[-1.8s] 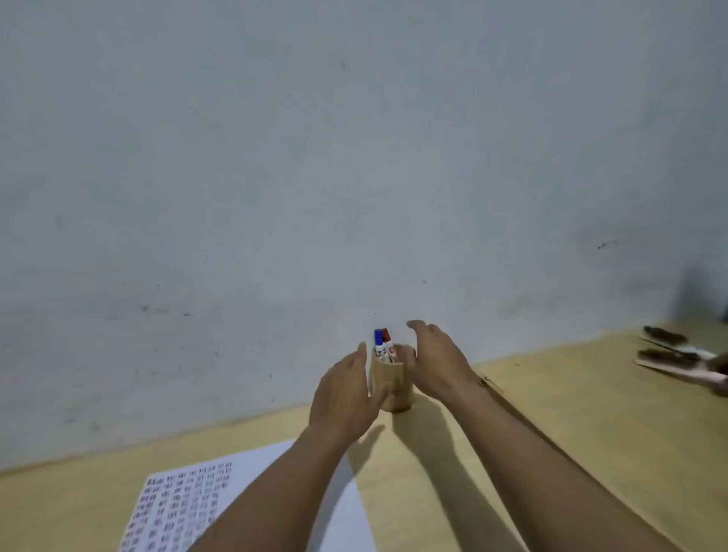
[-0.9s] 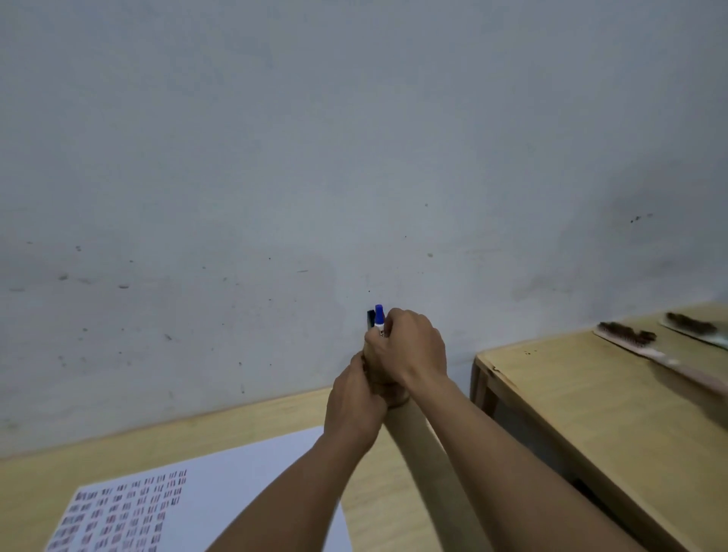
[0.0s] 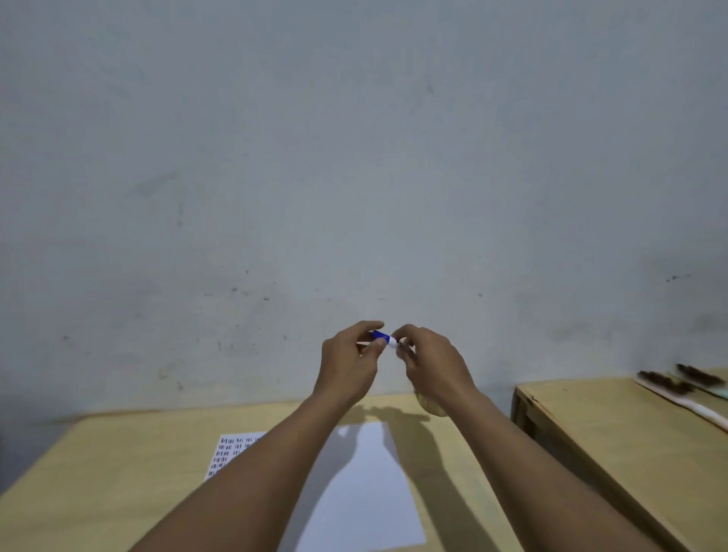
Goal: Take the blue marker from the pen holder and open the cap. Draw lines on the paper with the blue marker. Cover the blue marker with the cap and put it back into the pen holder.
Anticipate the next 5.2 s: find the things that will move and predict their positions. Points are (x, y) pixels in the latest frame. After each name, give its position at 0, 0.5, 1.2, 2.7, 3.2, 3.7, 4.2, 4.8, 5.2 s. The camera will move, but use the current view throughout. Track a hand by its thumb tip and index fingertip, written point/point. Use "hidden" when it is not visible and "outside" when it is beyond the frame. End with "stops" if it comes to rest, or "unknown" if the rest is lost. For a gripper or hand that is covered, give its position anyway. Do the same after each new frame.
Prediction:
blue marker: (402, 348) (394, 354) (326, 384) (312, 432) (316, 429) (313, 422) (313, 417) (325, 418) (319, 420)
blue marker cap: (381, 337) (350, 343) (223, 421) (198, 451) (198, 451) (192, 448) (246, 424) (275, 425) (289, 419)
left hand: (376, 340)/(384, 327) (339, 340)/(348, 339) (216, 413)/(220, 413) (188, 486)/(196, 458) (186, 479)/(186, 461) (191, 450)/(200, 446) (246, 417)/(252, 410) (273, 416)/(282, 412) (287, 407)/(296, 398)
right hand: (403, 345)/(392, 342) (370, 335)/(356, 354) (301, 387)/(296, 397) (293, 441)/(299, 458) (296, 438)/(301, 447) (301, 421)/(295, 433) (302, 408)/(297, 416) (311, 406)/(309, 418) (327, 409)/(334, 397)

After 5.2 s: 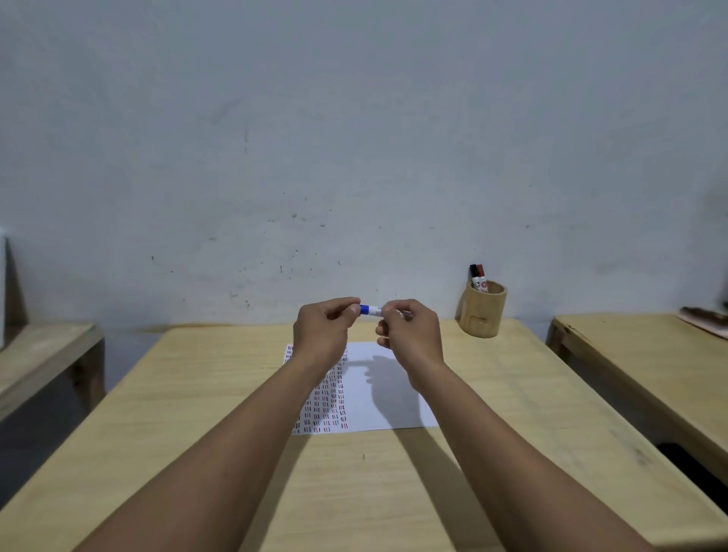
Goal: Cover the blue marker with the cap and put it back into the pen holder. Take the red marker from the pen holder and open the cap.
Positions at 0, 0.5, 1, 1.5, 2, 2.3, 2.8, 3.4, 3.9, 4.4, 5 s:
blue marker: (387, 313) (452, 288) (509, 255) (483, 282) (486, 286) (495, 289) stops
blue marker cap: (363, 310) (437, 268) (519, 226) (486, 269) (490, 276) (502, 280) stops
red marker: (483, 286) (483, 286) (483, 286) (483, 286) (483, 286) (483, 286) (482, 281) (506, 254) (481, 261) (442, 259) (386, 292)
red marker cap: (480, 271) (480, 271) (480, 271) (480, 271) (480, 271) (480, 271) (478, 271) (512, 229) (457, 231) (402, 242) (345, 285)
left hand: (355, 306)/(362, 299) (411, 263)/(418, 257) (485, 309)/(457, 286) (482, 321)/(480, 302) (489, 316)/(478, 297) (498, 314)/(479, 297) (498, 314)/(478, 295) (497, 314)/(486, 291) (454, 233)/(455, 222) (396, 235)/(402, 234) (338, 276)/(343, 285)
right hand: (389, 311)/(393, 303) (446, 289)/(441, 295) (509, 244)/(508, 240) (485, 283)/(479, 288) (496, 284)/(483, 277) (497, 266)/(488, 263) (499, 281)/(482, 279) (509, 242)/(509, 238) (471, 243)/(462, 242) (422, 247)/(413, 285) (360, 284)/(353, 288)

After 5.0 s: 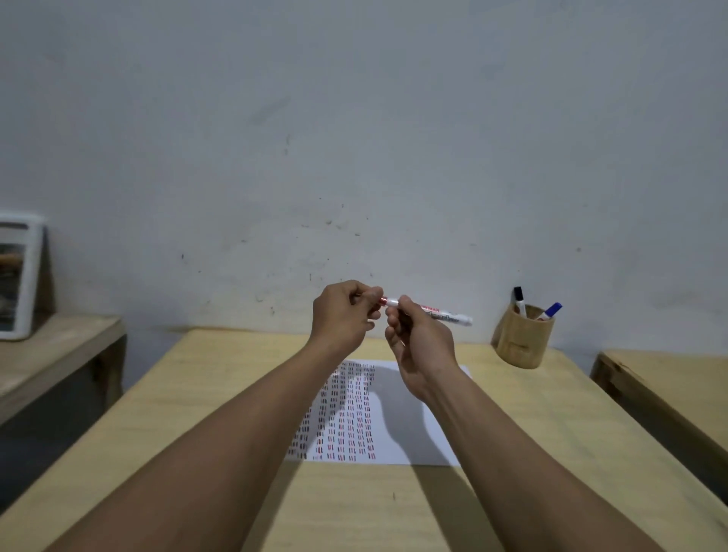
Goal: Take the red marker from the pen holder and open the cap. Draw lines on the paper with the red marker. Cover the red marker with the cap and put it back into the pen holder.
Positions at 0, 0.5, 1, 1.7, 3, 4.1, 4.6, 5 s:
red marker: (427, 311) (416, 329) (409, 335) (403, 356) (412, 343) (442, 328) (435, 328) (464, 337)
red marker cap: (381, 300) (336, 332) (300, 358) (299, 360) (293, 357) (393, 328) (410, 320) (448, 311)
left hand: (374, 290)/(379, 300) (301, 347)/(307, 348) (292, 354)/(288, 338) (293, 382)/(293, 359) (294, 359)/(297, 355) (384, 325)/(391, 325) (404, 314)/(411, 320) (447, 293)/(457, 309)
right hand: (397, 300)/(390, 304) (391, 325)/(385, 332) (385, 342)/(380, 344) (384, 367)/(389, 379) (391, 344)/(387, 350) (420, 320)/(413, 329) (434, 322)/(455, 315) (456, 337)/(457, 342)

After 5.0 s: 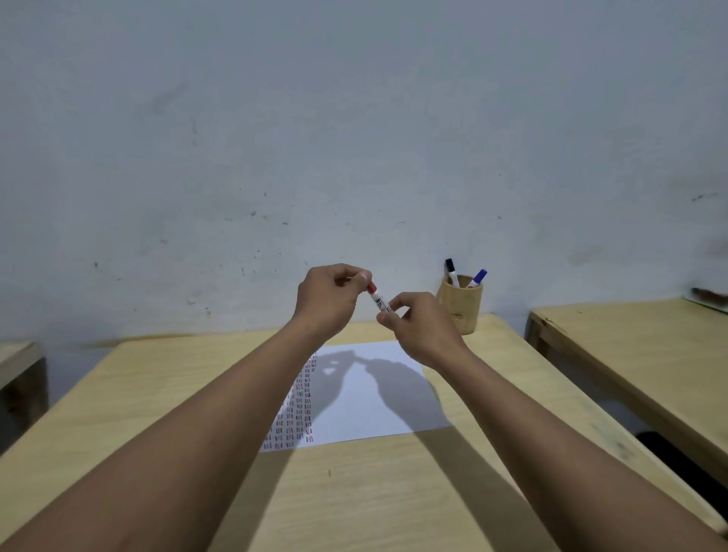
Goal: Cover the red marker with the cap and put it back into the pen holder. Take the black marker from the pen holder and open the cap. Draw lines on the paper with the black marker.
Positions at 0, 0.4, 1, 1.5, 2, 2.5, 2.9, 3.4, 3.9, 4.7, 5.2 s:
red marker: (387, 311) (459, 271) (455, 273) (450, 279) stops
red marker cap: (371, 288) (466, 237) (457, 250) (448, 267) stops
black marker: (454, 279) (454, 279) (454, 279) (458, 281) (462, 275) (469, 242) (431, 265) (391, 251) (363, 284) (347, 318) (350, 333)
black marker cap: (449, 265) (449, 265) (449, 265) (453, 264) (459, 253) (469, 204) (403, 238) (351, 244) (319, 280) (234, 354) (233, 360)
left hand: (366, 270)/(377, 284) (419, 286)/(420, 286) (457, 320)/(445, 297) (466, 314)/(455, 296) (470, 312)/(452, 295) (456, 289)/(426, 266) (392, 225)/(398, 226) (345, 238)/(352, 240) (313, 275)/(317, 279) (228, 358)/(230, 344) (227, 380)/(225, 363)
right hand: (382, 312)/(385, 317) (461, 264)/(461, 259) (457, 264)/(460, 271) (468, 265)/(465, 263) (457, 266)/(461, 269) (469, 218)/(469, 216) (415, 246)/(411, 248) (381, 243)/(390, 278) (334, 275)/(330, 283) (325, 317)/(320, 326) (327, 345)/(330, 354)

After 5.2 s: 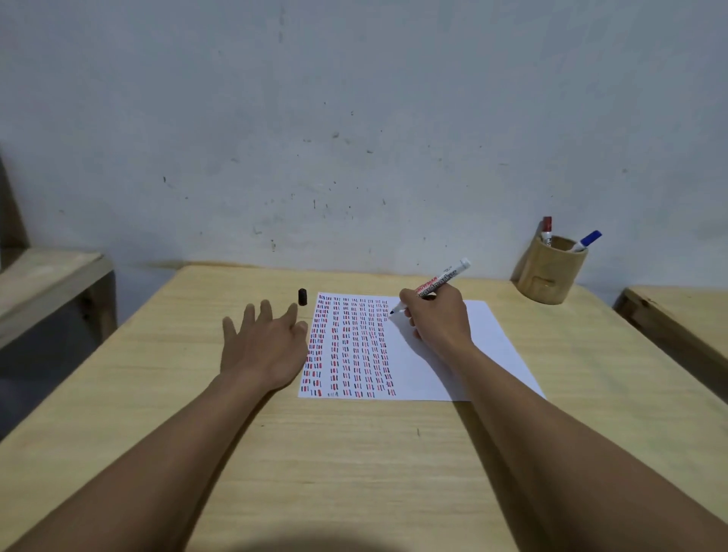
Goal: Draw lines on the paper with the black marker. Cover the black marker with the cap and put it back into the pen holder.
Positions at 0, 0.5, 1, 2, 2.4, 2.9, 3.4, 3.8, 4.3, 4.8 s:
black marker: (431, 286) (426, 290) (424, 291) (429, 278) (452, 256) (492, 241) (506, 234) (506, 243) (578, 225) (578, 226)
black marker cap: (303, 297) (303, 297) (303, 297) (301, 297) (375, 255) (424, 238) (449, 231) (471, 220) (575, 186) (593, 196)
left hand: (298, 318)/(292, 300) (301, 323)/(293, 301) (302, 323)/(292, 301) (294, 300)/(304, 291) (365, 247)/(371, 251) (412, 227)/(416, 235) (440, 223)/(443, 231) (470, 202)/(477, 210) (529, 208)/(531, 210) (545, 281)/(546, 257)
right hand: (406, 295)/(406, 305) (404, 301)/(408, 319) (404, 303)/(411, 320) (406, 276)/(398, 285) (427, 246)/(414, 257) (468, 228)/(450, 241) (478, 223)/(469, 231) (492, 247)/(488, 244) (578, 220)/(572, 237) (588, 210)/(585, 216)

